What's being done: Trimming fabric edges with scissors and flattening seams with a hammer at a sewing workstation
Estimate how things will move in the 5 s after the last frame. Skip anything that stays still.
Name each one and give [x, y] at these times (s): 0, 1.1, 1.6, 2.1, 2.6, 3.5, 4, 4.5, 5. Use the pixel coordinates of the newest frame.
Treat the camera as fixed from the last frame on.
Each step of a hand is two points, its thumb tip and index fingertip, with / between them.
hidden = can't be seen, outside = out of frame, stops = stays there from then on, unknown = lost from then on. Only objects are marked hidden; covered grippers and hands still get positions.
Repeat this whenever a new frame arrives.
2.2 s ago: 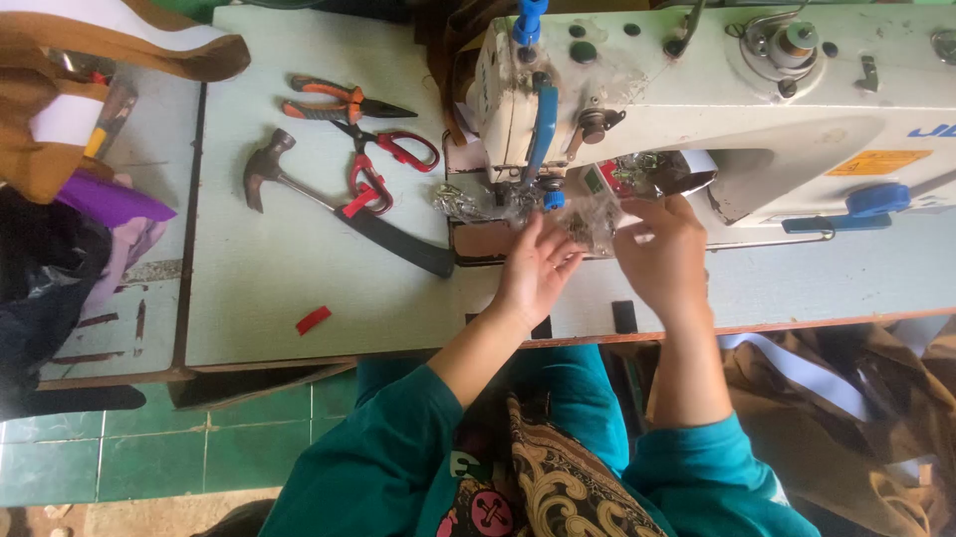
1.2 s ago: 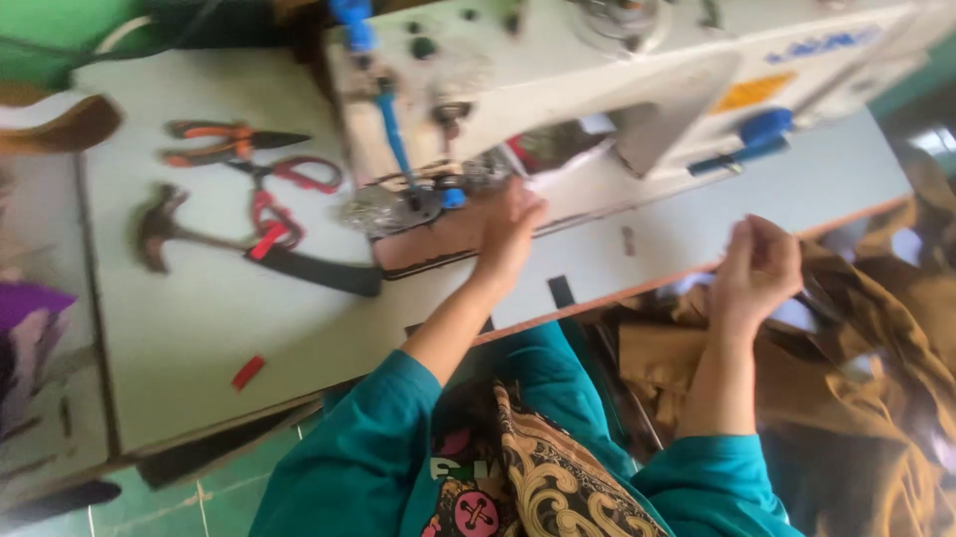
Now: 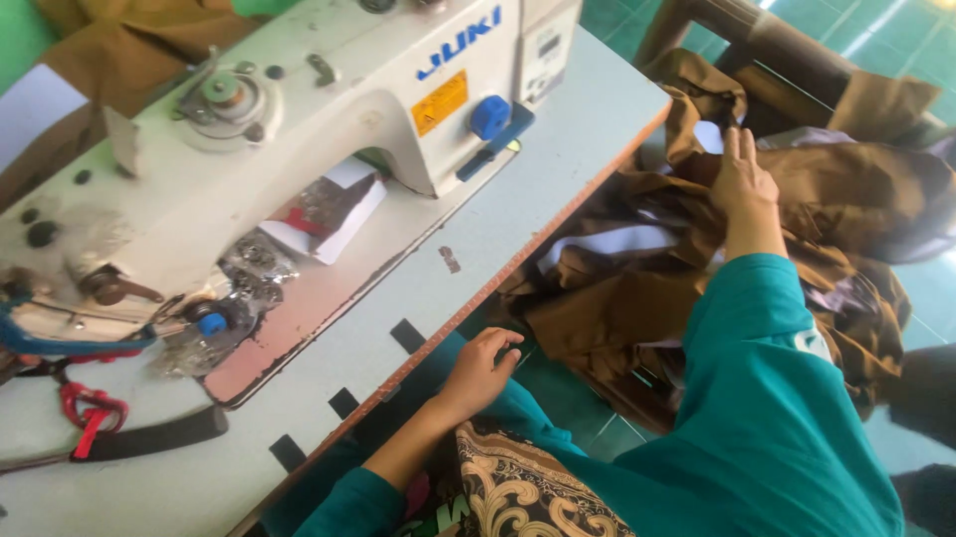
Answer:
brown trousers with white waistband lining: [814, 261] [814, 261] [826, 305] [862, 230] [550, 368] outside outside outside outside
left hand: [514, 350]/[521, 340] [557, 350]/[559, 310] [527, 355]/[530, 330] [577, 346]/[565, 302] [538, 297]/[505, 247] outside outside outside outside
right hand: [709, 188]/[734, 131] [635, 300]/[663, 235] [776, 244]/[792, 223] [912, 168]/[879, 133] [529, 392]/[521, 321] outside outside [338, 436]/[304, 419] [273, 444]/[270, 454]

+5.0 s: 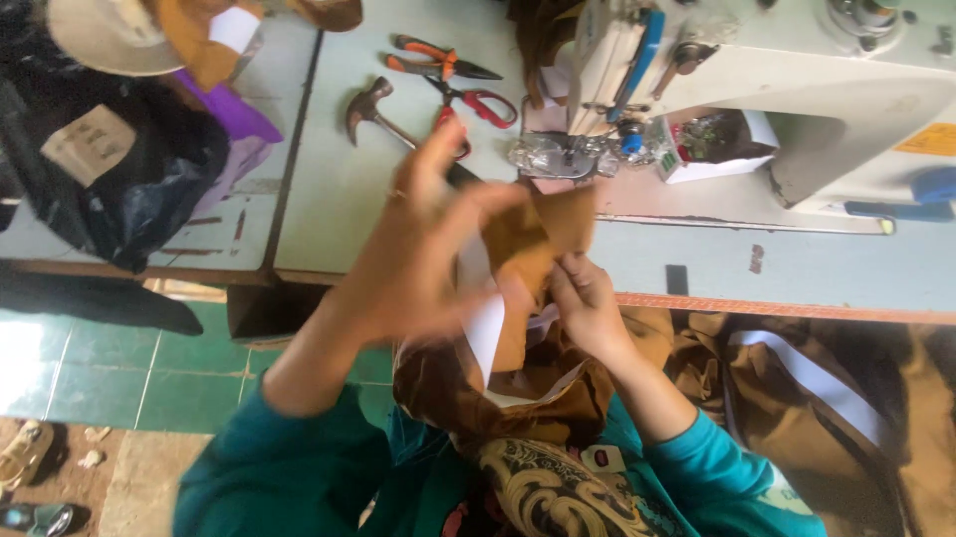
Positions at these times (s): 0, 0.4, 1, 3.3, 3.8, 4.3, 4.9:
brown trousers with white waistband lining: [515, 336] [537, 319] [537, 323] [549, 312] stops
left hand: [533, 301]/[515, 225] [522, 329]/[512, 304] [565, 296]/[538, 287] unknown
right hand: [547, 274]/[537, 278] [586, 271]/[579, 289] [594, 276]/[594, 282] [628, 188]/[640, 186] [630, 202]/[633, 197] [655, 153]/[666, 150] [655, 175]/[650, 168]

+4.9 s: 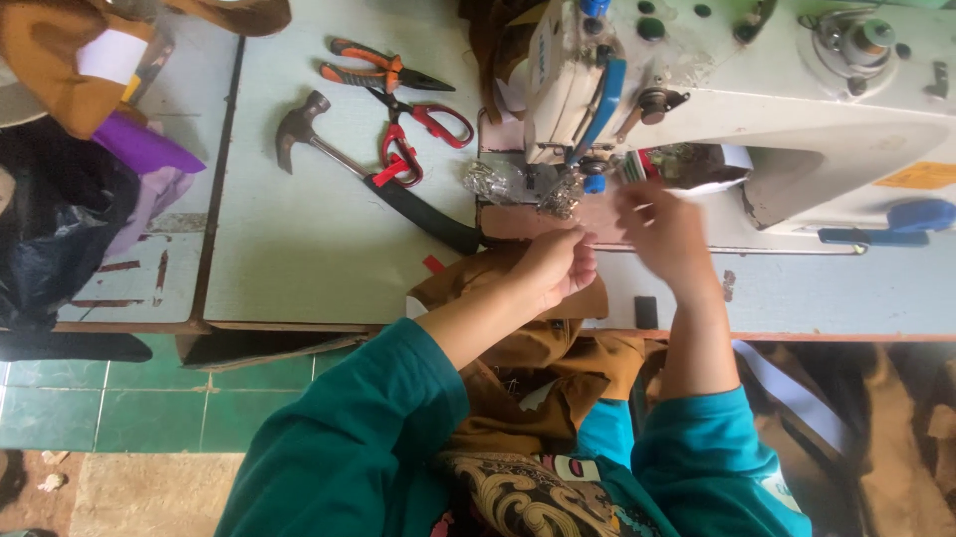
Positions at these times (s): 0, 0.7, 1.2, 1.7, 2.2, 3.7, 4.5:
brown trousers with white waistband lining: [523, 358] [523, 358] [511, 368] [506, 367] [510, 365] [506, 362] [502, 364]
left hand: [583, 227]/[599, 242] [573, 255]/[572, 244] [568, 300]/[547, 265] [563, 313]/[543, 252] [562, 293]/[543, 290] [540, 300]/[537, 257] [540, 285]/[535, 267]
right hand: [627, 200]/[622, 191] [568, 213]/[571, 208] [586, 206]/[587, 202] [593, 200]/[594, 207] [593, 200]/[603, 198] [555, 294]/[550, 273] [538, 288]/[545, 283]

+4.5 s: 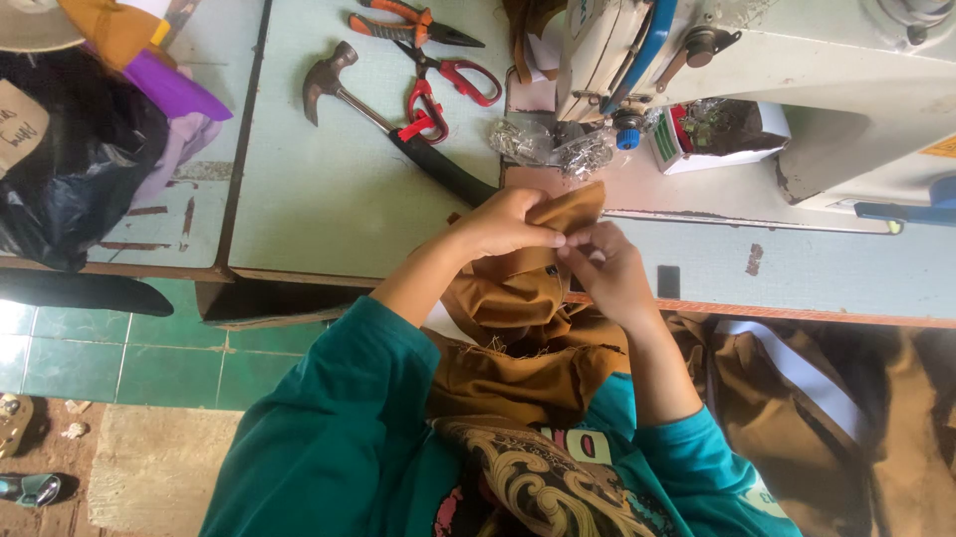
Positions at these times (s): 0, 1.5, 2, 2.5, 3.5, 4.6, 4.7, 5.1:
small metal trouser hook: [566, 248] [565, 261] [567, 257] [567, 256] [563, 256] [559, 266] stops
left hand: [565, 246]/[560, 228] [562, 228]/[556, 216] [553, 221]/[551, 229] [555, 220]/[555, 228] [556, 224]/[551, 234] [564, 258]/[545, 244] stops
right hand: [562, 249]/[569, 245] [568, 264]/[565, 262] [569, 260]/[566, 259] [567, 261]/[564, 259] [562, 263]/[562, 261] [554, 271]/[553, 253] stops

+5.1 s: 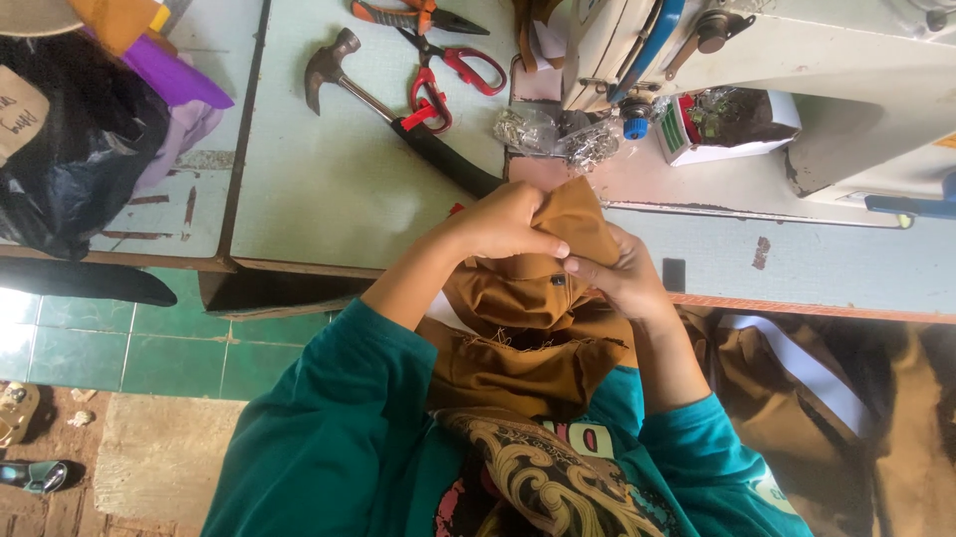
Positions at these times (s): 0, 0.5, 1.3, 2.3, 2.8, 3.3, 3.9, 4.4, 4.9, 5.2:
brown trousers with white waistband lining: [530, 313] [530, 314] [530, 314] [530, 317] [527, 321] [528, 309] [523, 322] [519, 330] [503, 335] [502, 332]
left hand: [567, 250]/[545, 240] [566, 251]/[554, 236] [563, 248]/[550, 237] [570, 260]/[536, 249] [558, 251]/[540, 253] [546, 237]/[521, 238] [558, 248]/[537, 240] [539, 234]/[566, 222] [547, 256]/[521, 197] [535, 270]/[547, 238]
right hand: [563, 263]/[564, 246] [567, 271]/[570, 258] [566, 262]/[570, 246] [561, 263]/[559, 248] [555, 259]/[561, 259] [565, 261]/[558, 228] [562, 259]/[559, 242] [576, 251]/[583, 256] [550, 278]/[543, 279] [553, 273]/[553, 274]

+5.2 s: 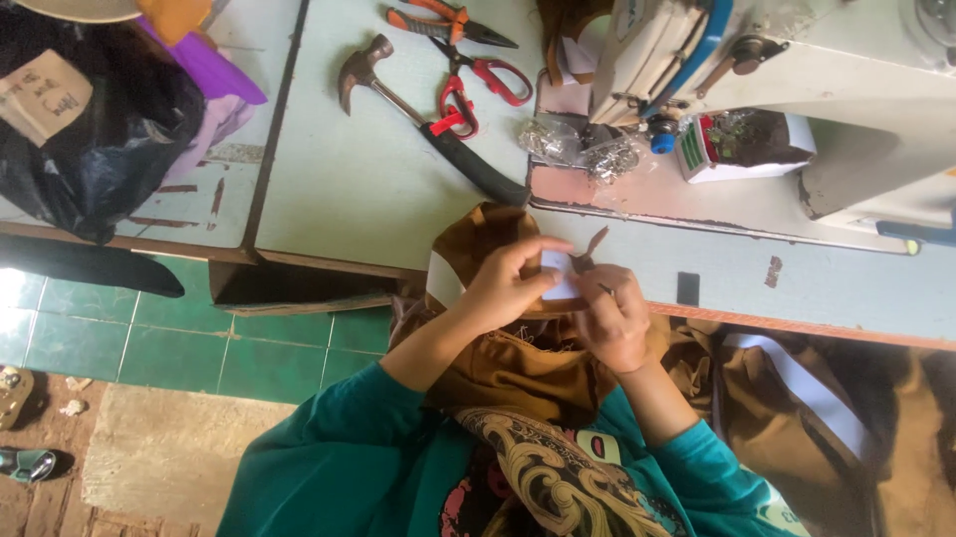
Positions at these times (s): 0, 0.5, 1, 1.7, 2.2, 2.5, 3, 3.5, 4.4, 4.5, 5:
small metal backing plate: hidden hidden hidden hidden hidden hidden [580, 187] [579, 214] [578, 265] [581, 269] [573, 274]
left hand: [555, 277]/[568, 246] [554, 270]/[562, 260] [547, 269]/[553, 255] [548, 276]/[551, 262] [548, 275]/[552, 263] [548, 270]/[550, 253] [564, 273]/[571, 254] [552, 276]/[559, 259] [573, 286]/[570, 252] stops
right hand: [574, 280]/[573, 281] [605, 282]/[581, 277] [584, 171]/[579, 168] [566, 178]/[576, 183] [546, 169]/[548, 166] [557, 166]/[557, 165] [589, 196]/[582, 185] [565, 160]/[562, 165] [596, 267]/[582, 267] [598, 270]/[582, 270] [591, 279]/[578, 277]

